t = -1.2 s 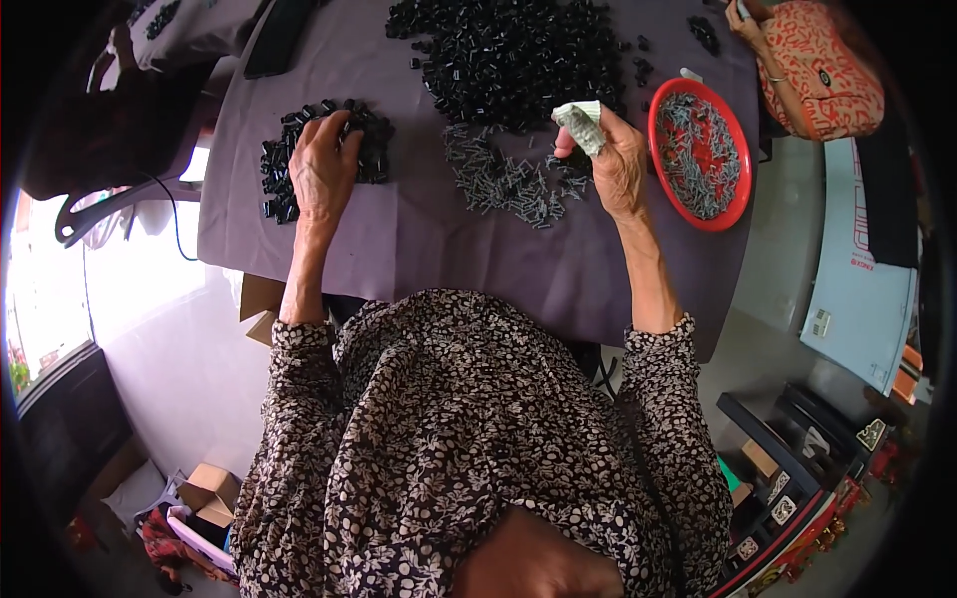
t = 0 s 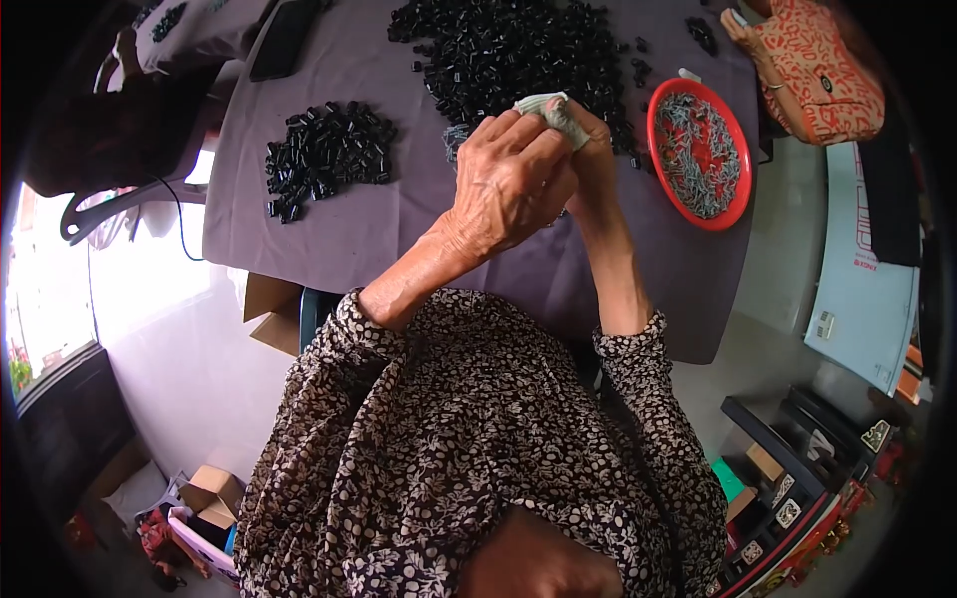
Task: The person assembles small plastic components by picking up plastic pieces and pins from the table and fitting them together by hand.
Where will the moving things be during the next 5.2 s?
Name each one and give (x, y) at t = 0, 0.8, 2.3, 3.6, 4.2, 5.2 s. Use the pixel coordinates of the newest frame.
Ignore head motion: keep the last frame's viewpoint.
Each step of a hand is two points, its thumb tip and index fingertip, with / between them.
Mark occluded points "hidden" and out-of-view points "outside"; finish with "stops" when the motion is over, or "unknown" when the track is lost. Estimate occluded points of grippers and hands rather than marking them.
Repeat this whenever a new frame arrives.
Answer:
small black plastic piece: hidden hidden hidden (539, 118) (526, 131) (531, 137)
small grey metal pin: hidden hidden hidden (530, 114) (507, 113) (526, 137)
left hand: (556, 159)/(560, 147) (586, 193)/(591, 177) (474, 189)/(474, 181) (524, 118)/(527, 114) (494, 120)/(500, 109) (518, 147)/(522, 134)
right hand: (551, 105)/(525, 108) (616, 154)/(554, 142) (575, 139)/(577, 138) (546, 121)/(542, 116) (543, 142)/(541, 135) (537, 136)/(528, 115)

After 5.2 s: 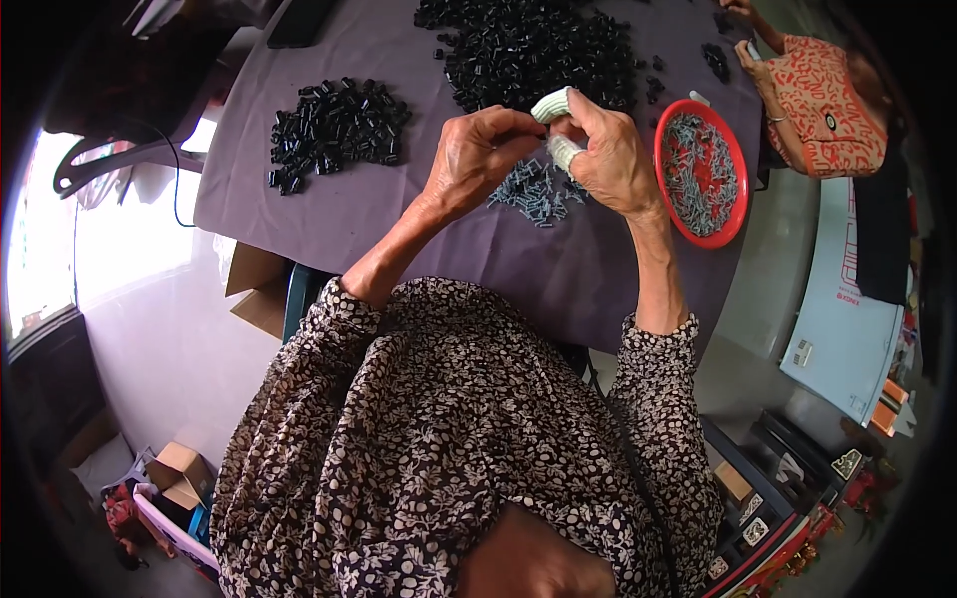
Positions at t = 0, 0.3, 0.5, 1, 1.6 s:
small black plastic piece: (547, 136) (534, 147) stops
small grey metal pin: (541, 136) (529, 151) stops
left hand: (532, 144)/(537, 132) (515, 160)/(524, 147) stops
right hand: (553, 136)/(548, 114) (537, 153)/(528, 130) (537, 155)/(530, 130) (541, 152)/(537, 121) (543, 153)/(540, 128)

